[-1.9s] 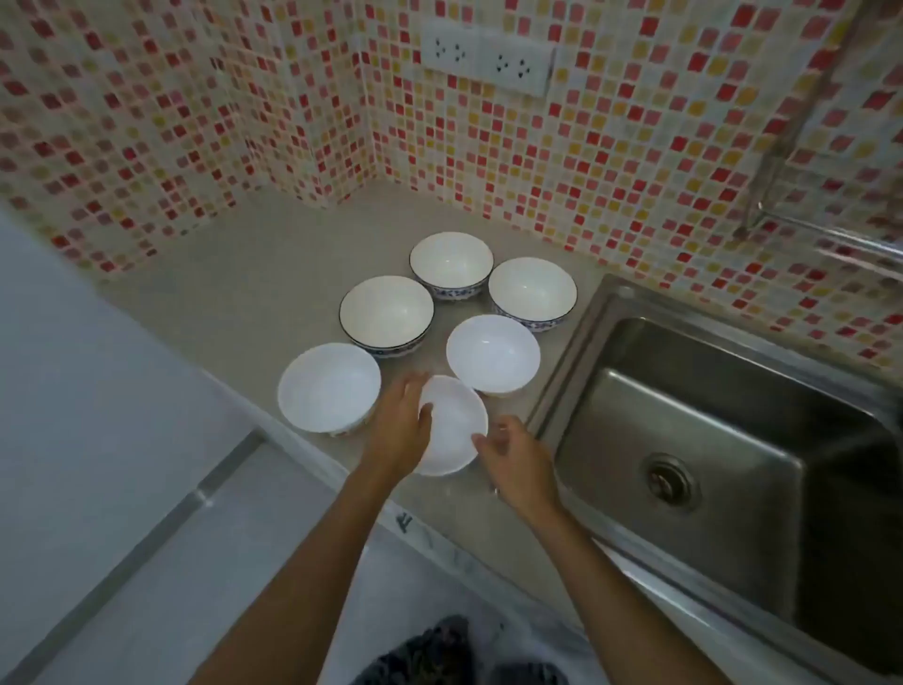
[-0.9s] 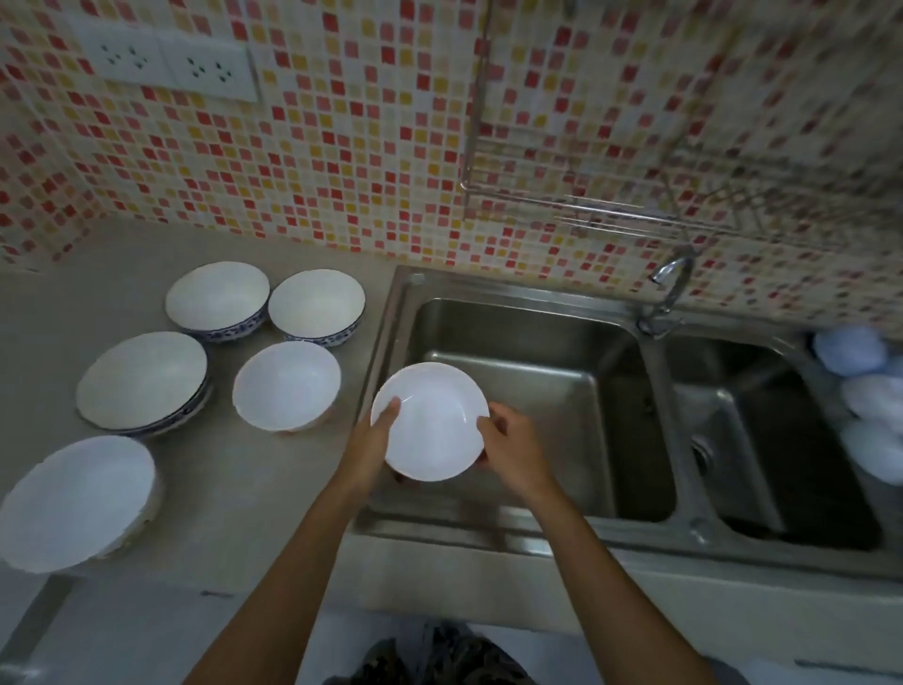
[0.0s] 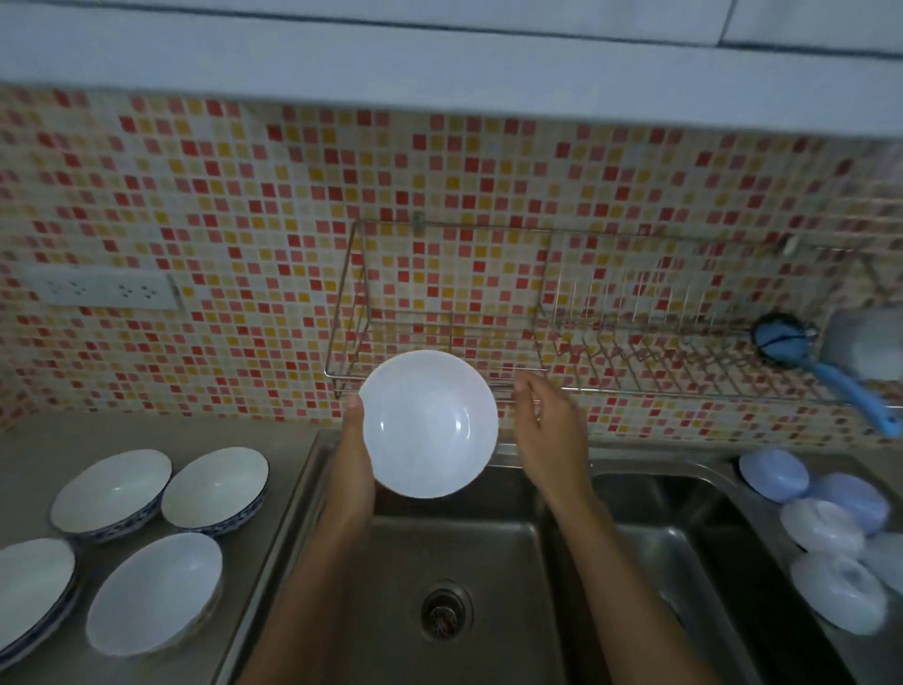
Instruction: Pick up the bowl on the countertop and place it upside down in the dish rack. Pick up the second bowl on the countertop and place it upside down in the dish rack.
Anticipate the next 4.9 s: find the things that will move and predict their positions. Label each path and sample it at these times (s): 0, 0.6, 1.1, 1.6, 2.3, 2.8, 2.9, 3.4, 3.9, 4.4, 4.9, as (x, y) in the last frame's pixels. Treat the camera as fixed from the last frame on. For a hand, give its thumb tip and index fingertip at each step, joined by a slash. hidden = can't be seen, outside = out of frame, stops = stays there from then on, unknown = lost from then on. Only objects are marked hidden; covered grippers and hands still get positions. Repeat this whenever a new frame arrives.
white bowl with green floral print: (427, 424) (459, 297) (483, 338) (476, 345) (510, 348) stops
white bowl with red and brown print: (155, 593) (155, 593) (155, 593) (155, 593) (155, 593) (155, 593) (155, 593) (155, 593) (155, 593) (167, 582) (248, 450)
left hand: (359, 397)/(386, 406) (464, 275)/(434, 256) (511, 367)/(505, 314) (488, 364)/(493, 332) (487, 352)/(495, 326) (496, 361)/(505, 337) (495, 362)/(504, 338) (427, 449)/(422, 402) (109, 616)/(78, 594) (120, 626)/(105, 610) (199, 460)/(196, 440)
right hand: (515, 384)/(512, 372) (518, 378)/(523, 368) (522, 378)/(527, 360) (520, 380)/(525, 362) (522, 379)/(528, 364) (521, 384)/(525, 367) (521, 384)/(526, 368) (467, 423)/(503, 383) (196, 588)/(241, 540) (194, 605)/(224, 568) (276, 483)/(296, 448)

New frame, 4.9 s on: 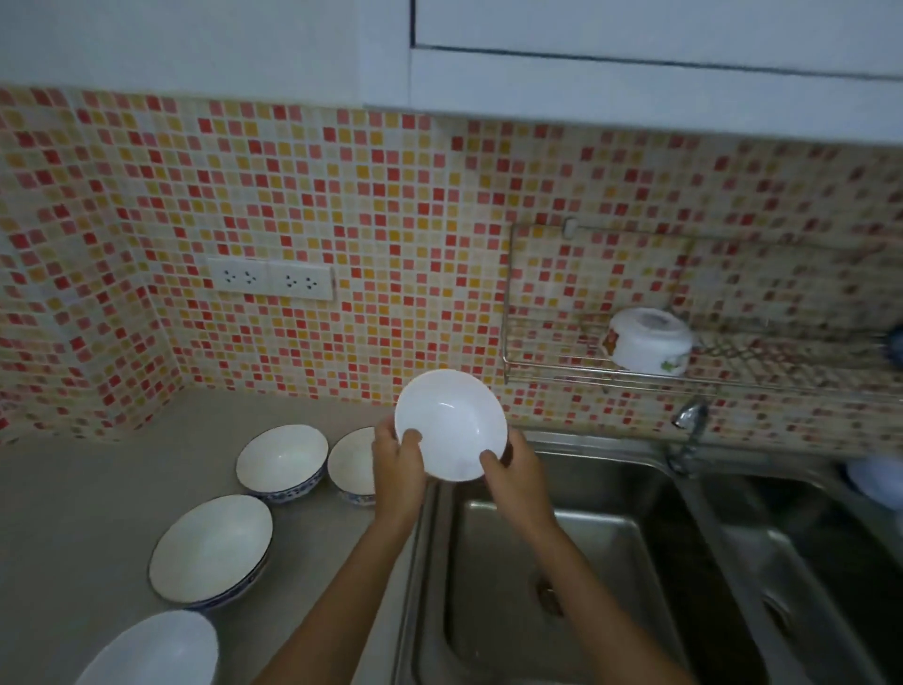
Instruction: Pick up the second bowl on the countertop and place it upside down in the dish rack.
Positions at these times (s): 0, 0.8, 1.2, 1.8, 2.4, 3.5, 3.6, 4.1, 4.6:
white bowl with red and brown print: (450, 424) (589, 313) (603, 305) (576, 326) (570, 335) (567, 326) stops
left hand: (414, 429)/(401, 413) (576, 274)/(552, 268) (638, 319)/(604, 277) (608, 354)/(594, 306) (587, 351)/(588, 325) (607, 368)/(587, 344) (588, 384)/(584, 350) (546, 411)/(574, 355) (333, 465)/(306, 427)
right hand: (481, 453)/(488, 424) (643, 377)/(635, 373) (644, 383)/(633, 368) (641, 382)/(637, 363) (639, 382)/(637, 364) (633, 393)/(637, 367) (636, 392)/(639, 368) (613, 394)/(641, 367) (383, 523)/(384, 473)

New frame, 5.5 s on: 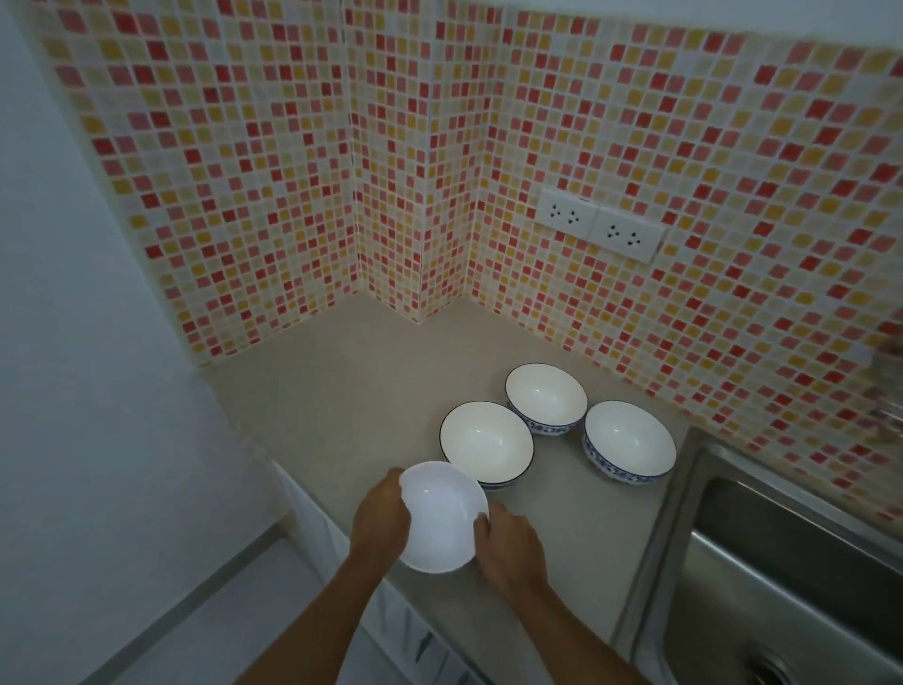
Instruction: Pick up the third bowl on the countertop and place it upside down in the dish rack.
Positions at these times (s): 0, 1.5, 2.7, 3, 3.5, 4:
larger white bowl with colorful print: (440, 516) outside outside outside outside outside
left hand: (396, 490)/(404, 478) outside outside outside outside outside
right hand: (484, 513)/(486, 515) outside outside outside outside outside

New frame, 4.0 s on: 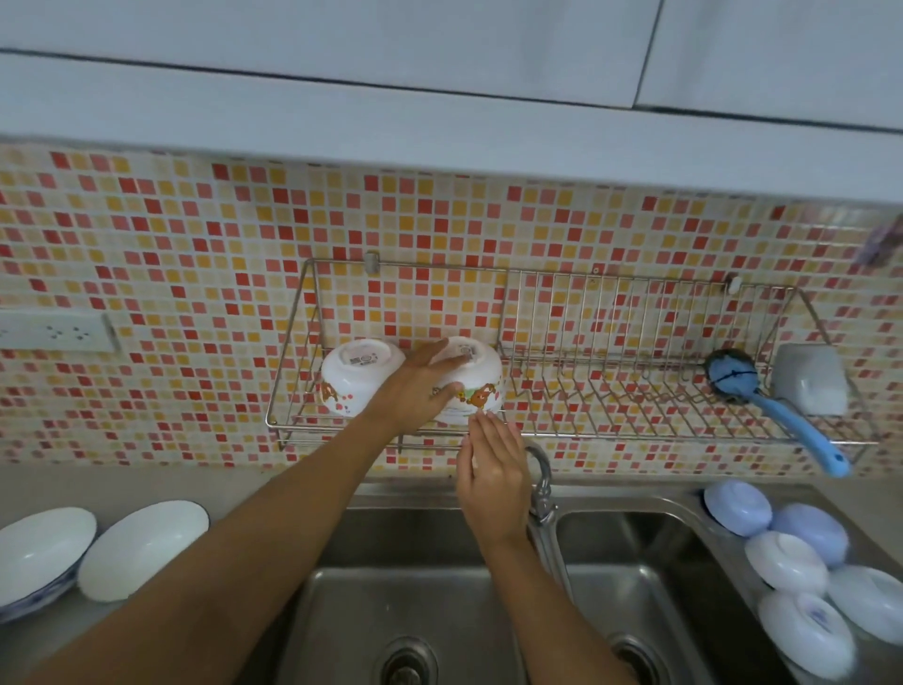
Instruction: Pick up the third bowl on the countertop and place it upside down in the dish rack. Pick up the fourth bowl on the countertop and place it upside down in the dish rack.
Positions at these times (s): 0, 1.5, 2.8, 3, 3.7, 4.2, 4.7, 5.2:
blue floral patterned bowl: (141, 549) (141, 549) (158, 568) (161, 563) (224, 435) (346, 344) (378, 335) (365, 352)
left hand: (458, 383)/(466, 352) (385, 488)/(385, 438) (123, 574)/(120, 573) (109, 545)/(135, 547) (131, 404)/(173, 396) (311, 294)/(309, 277) (401, 362)/(391, 308) (382, 394)/(393, 345)
right hand: (471, 437)/(472, 420) (399, 528)/(429, 469) (180, 588)/(211, 555) (190, 588)/(216, 552) (392, 433)/(409, 418) (413, 448)/(419, 441) (409, 440)/(418, 420) (411, 439)/(416, 420)

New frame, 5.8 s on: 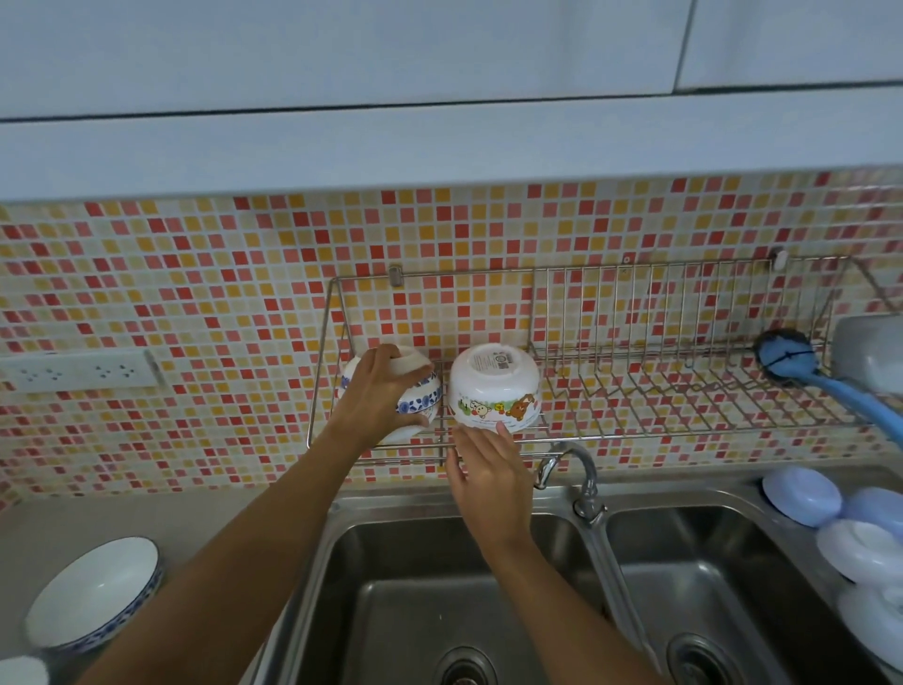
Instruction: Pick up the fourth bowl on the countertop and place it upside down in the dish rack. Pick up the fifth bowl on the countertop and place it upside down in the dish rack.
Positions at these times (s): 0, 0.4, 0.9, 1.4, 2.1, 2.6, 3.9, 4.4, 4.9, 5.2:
large blue-banded bowl: (21, 671) (21, 671) (21, 671) (21, 671) (21, 671) (21, 671) outside (212, 579) (360, 441) (426, 365)
left hand: (424, 430)/(420, 373) (426, 426)/(420, 370) (425, 426)/(419, 369) (423, 401)/(410, 363) (400, 415)/(385, 378) (366, 489)/(360, 436) outside (119, 582)/(143, 574) (260, 427)/(297, 411) (348, 347)/(370, 344)
right hand: (453, 449)/(455, 432) (453, 451)/(453, 430) (449, 445)/(456, 433) (452, 445)/(456, 433) (443, 454)/(457, 428) (429, 470)/(466, 416) outside (237, 600)/(236, 602) (510, 416)/(511, 417) (532, 433)/(539, 416)

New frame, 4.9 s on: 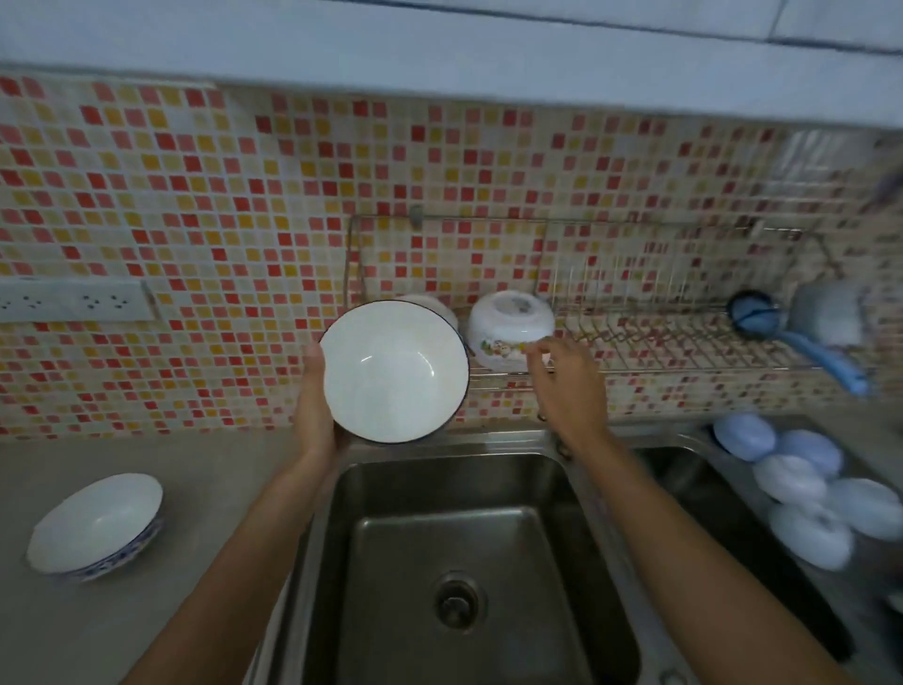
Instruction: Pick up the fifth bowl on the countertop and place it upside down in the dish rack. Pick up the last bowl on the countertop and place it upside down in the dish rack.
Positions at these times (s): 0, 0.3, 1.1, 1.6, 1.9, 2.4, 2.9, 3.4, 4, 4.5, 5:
large blue-banded bowl: (394, 370) (463, 300) (522, 297) (512, 321) (506, 327) stops
blue patterned bowl with dark rim: (96, 525) (96, 525) (96, 525) (96, 525) (96, 525) (96, 525) (96, 525) (96, 525) (96, 525) (101, 525) (119, 525)
left hand: (317, 345)/(342, 336) (398, 275)/(410, 276) (552, 323)/(546, 274) (542, 353)/(543, 299) (528, 369)/(530, 296) (531, 343)/(526, 291) (464, 366)/(437, 339) (454, 384)/(424, 334) (103, 473)/(86, 447) (45, 561)/(3, 565) (49, 558)/(44, 554)
right hand: (537, 349)/(534, 352) (552, 367)/(552, 355) (555, 371)/(557, 351) (554, 371)/(555, 352) (553, 372)/(555, 354) (553, 373)/(555, 354) (519, 354)/(522, 319) (513, 363)/(517, 331) (184, 491)/(193, 449) (94, 549)/(151, 512) (116, 556)/(150, 541)

